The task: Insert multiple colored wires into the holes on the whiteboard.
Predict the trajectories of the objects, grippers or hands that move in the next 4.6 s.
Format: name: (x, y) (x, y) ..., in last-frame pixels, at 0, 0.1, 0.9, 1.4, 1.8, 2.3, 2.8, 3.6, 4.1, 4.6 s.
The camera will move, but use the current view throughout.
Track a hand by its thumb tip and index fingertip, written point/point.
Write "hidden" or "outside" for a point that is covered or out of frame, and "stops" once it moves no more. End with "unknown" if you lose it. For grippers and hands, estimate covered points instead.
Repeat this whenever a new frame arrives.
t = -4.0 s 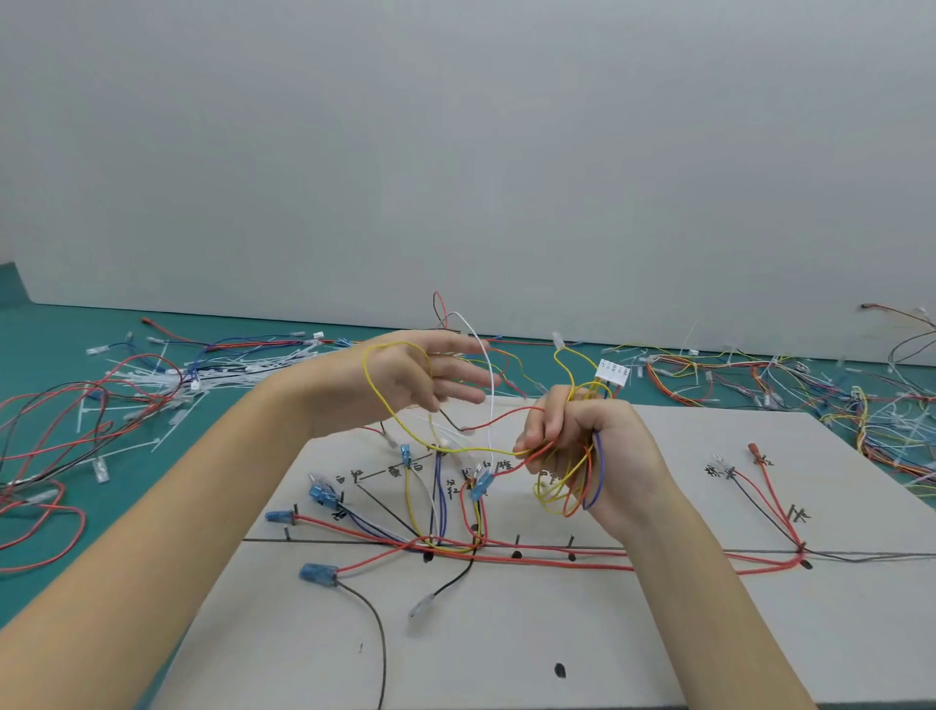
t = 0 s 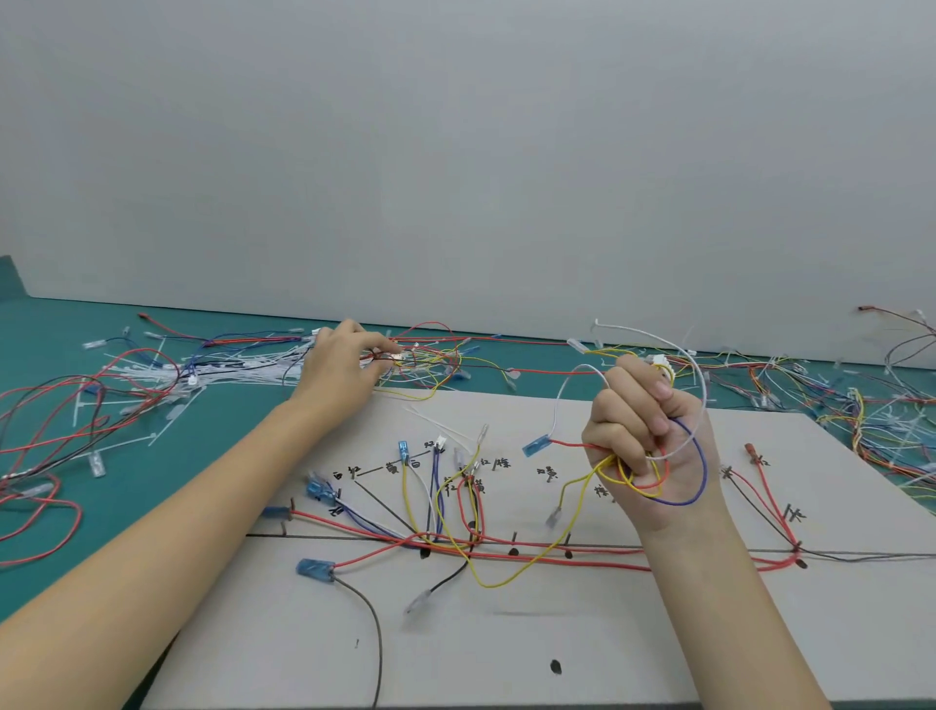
multicolored wire harness with white connector: hidden (643, 445) (653, 443) (675, 437) (627, 447) (634, 444) (643, 444) (638, 447) stops
tangle of yellow, red and white wires: (417, 362) (417, 361) (410, 359) (394, 365) (393, 363) (408, 360) (414, 364) (410, 362) stops
left hand: (390, 358)/(399, 346) (386, 361)/(399, 336) (372, 315)/(401, 355) (345, 374)/(354, 367) (358, 349)/(342, 334) (446, 390)/(446, 397) (395, 379)/(410, 370) (375, 356)/(388, 363) (377, 351)/(380, 371) (374, 361)/(384, 365)

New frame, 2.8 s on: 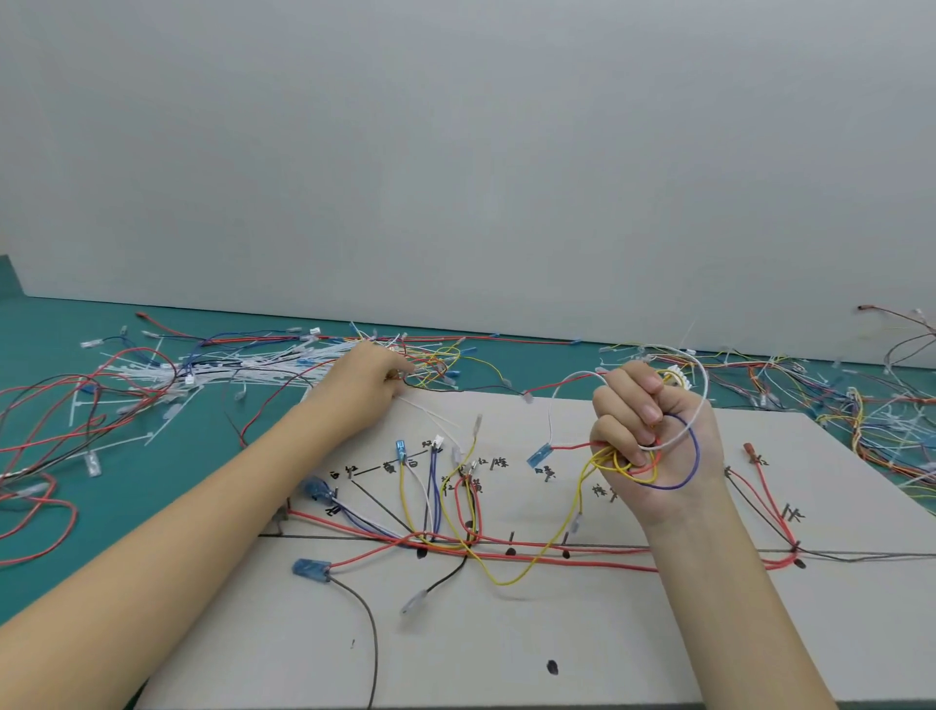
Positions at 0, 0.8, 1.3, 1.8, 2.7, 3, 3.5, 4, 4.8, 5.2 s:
multicolored wire harness with white connector: (641, 444) (635, 446) (634, 446) (633, 446) (654, 444) (652, 446) (655, 443) (658, 440) (509, 460) (562, 429)
tangle of yellow, red and white wires: (412, 363) (408, 361) (406, 362) (404, 360) (396, 358) (390, 359) (395, 357) (376, 357) stops
left hand: (393, 378)/(408, 370) (373, 355)/(386, 362) (375, 350)/(378, 371) (372, 360)/(382, 365) (314, 363)/(345, 361) (314, 362)/(331, 366) (352, 359)/(353, 362) (333, 339)/(318, 369) (470, 420)/(437, 422) (389, 379)/(389, 400)
right hand: (628, 400)/(645, 387) (621, 415)/(637, 396) (621, 420)/(635, 396) (624, 421)/(636, 395) (641, 407)/(661, 390) (637, 399)/(660, 388) unknown

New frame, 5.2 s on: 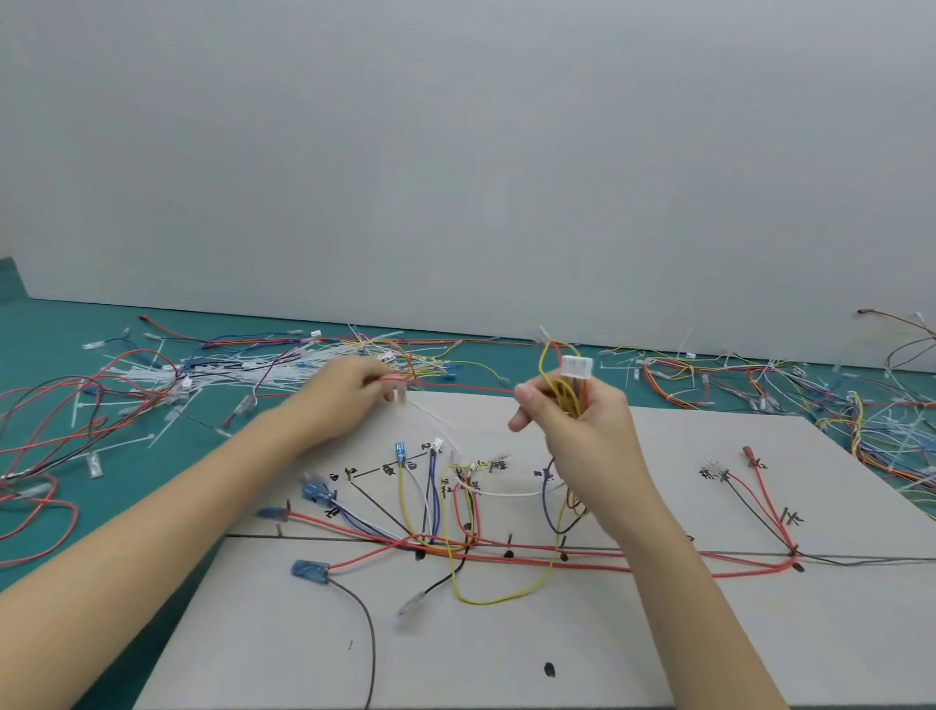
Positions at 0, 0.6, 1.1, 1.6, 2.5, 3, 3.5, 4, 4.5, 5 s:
multicolored wire harness with white connector: (560, 432) (622, 420) (641, 430) (633, 433) (639, 469) (564, 527) (539, 532) (537, 536) (520, 491) (520, 454)
left hand: (389, 381)/(389, 402) (341, 363)/(342, 387) (432, 363)/(430, 382) (466, 353)/(480, 451) (451, 370)/(469, 406) (504, 423)/(537, 434) (510, 457)/(496, 442) (527, 456)/(512, 444) (503, 394)/(504, 384) (456, 297)/(444, 315)
right hand: (520, 384)/(519, 400) (607, 337)/(595, 356) (643, 359)/(642, 366) (649, 355)/(647, 362) (593, 402)/(606, 408) (513, 537)/(491, 578) (468, 517)/(415, 528) (458, 494)/(393, 506) (535, 360)/(480, 414) (511, 409)/(444, 432)

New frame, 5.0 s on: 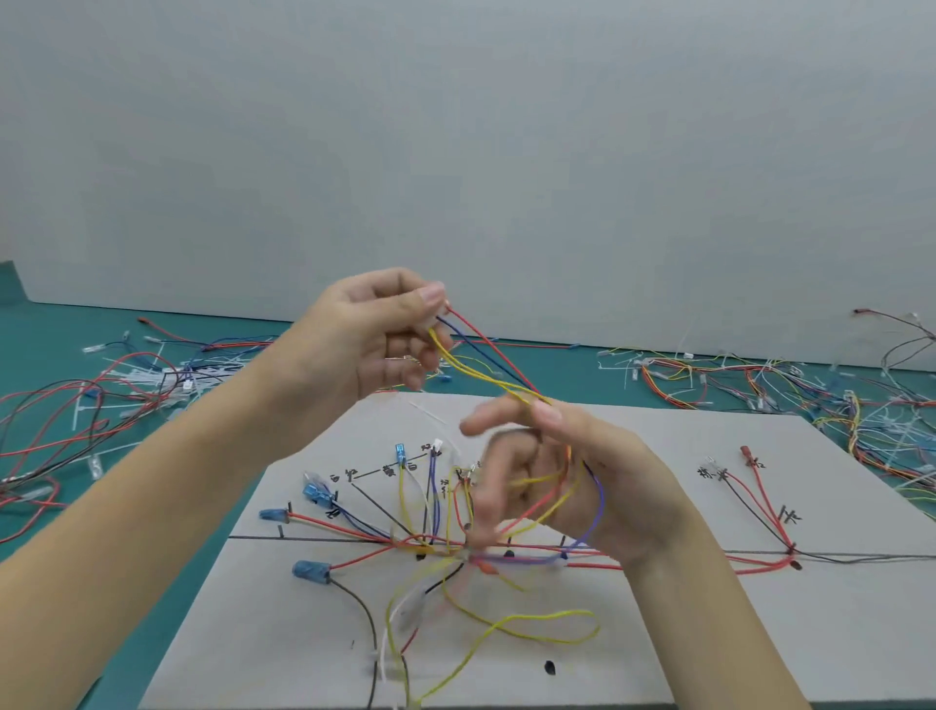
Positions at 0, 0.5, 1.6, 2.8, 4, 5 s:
multicolored wire harness with white connector: (519, 454) (461, 461) (505, 430) (520, 430) (571, 409) (576, 422)
left hand: (455, 299)/(443, 316) (378, 286)/(376, 308) (454, 345)/(403, 375) (405, 376)/(382, 423) (319, 368)/(297, 386) (307, 377)/(299, 393)
right hand: (510, 409)/(444, 433) (486, 469)/(449, 518) (605, 340)/(569, 315) (660, 346)/(633, 313) (702, 369)/(683, 343) (675, 359)/(662, 344)

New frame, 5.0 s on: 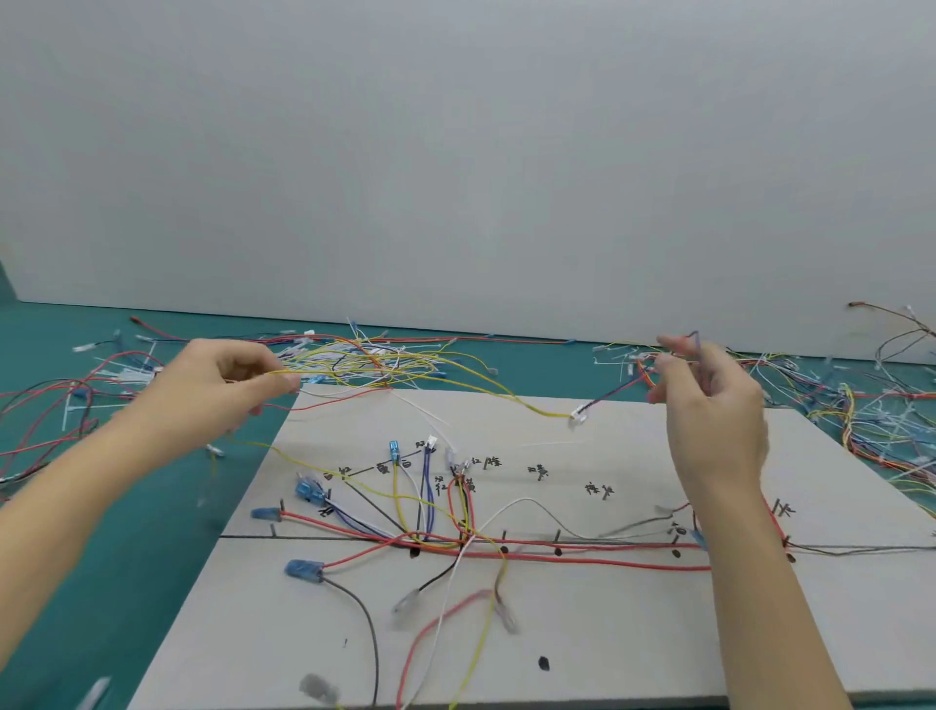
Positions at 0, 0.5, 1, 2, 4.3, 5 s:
multicolored wire harness with white connector: (570, 417) (565, 396) (521, 458) (413, 407) (373, 411) (393, 491)
right hand: (669, 354)/(656, 339) (695, 319)/(683, 298) (559, 366)/(531, 338) (524, 416)/(517, 418) (631, 414)/(596, 392) (415, 464)/(392, 499)

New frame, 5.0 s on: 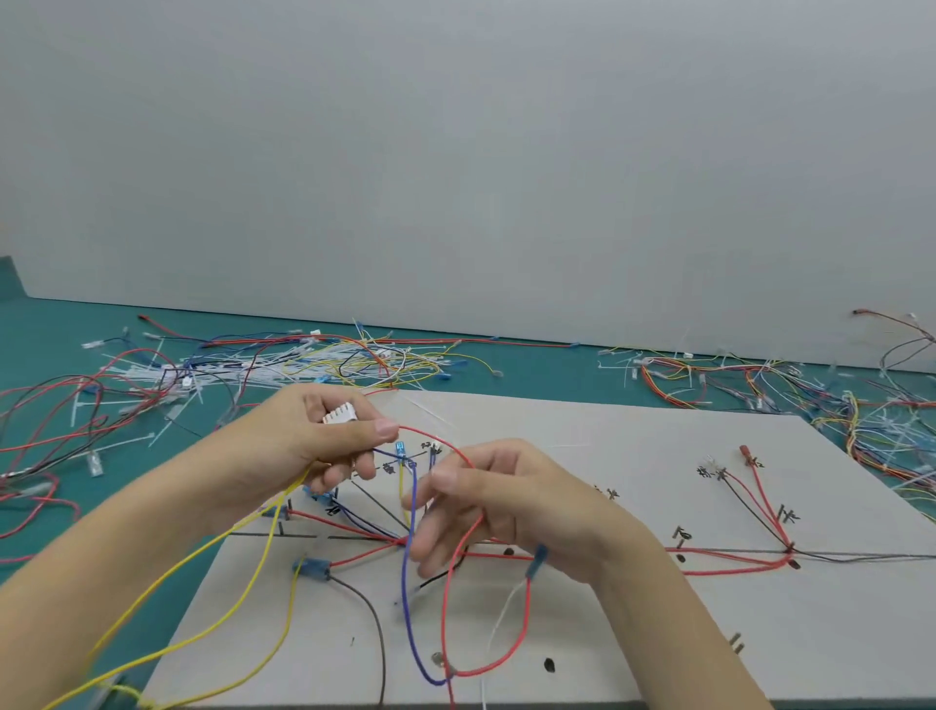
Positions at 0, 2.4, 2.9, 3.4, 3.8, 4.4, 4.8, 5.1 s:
multicolored wire harness with white connector: (402, 490) (551, 462) (539, 457) (494, 509) (464, 508) (399, 444) (397, 569) (397, 577)
right hand: (425, 464)/(402, 499) (566, 415)/(563, 399) (586, 419)/(583, 397) (487, 438)/(460, 436) (454, 451)/(424, 462) (552, 409)/(526, 421) (503, 486)/(496, 513) (507, 495)/(505, 519)

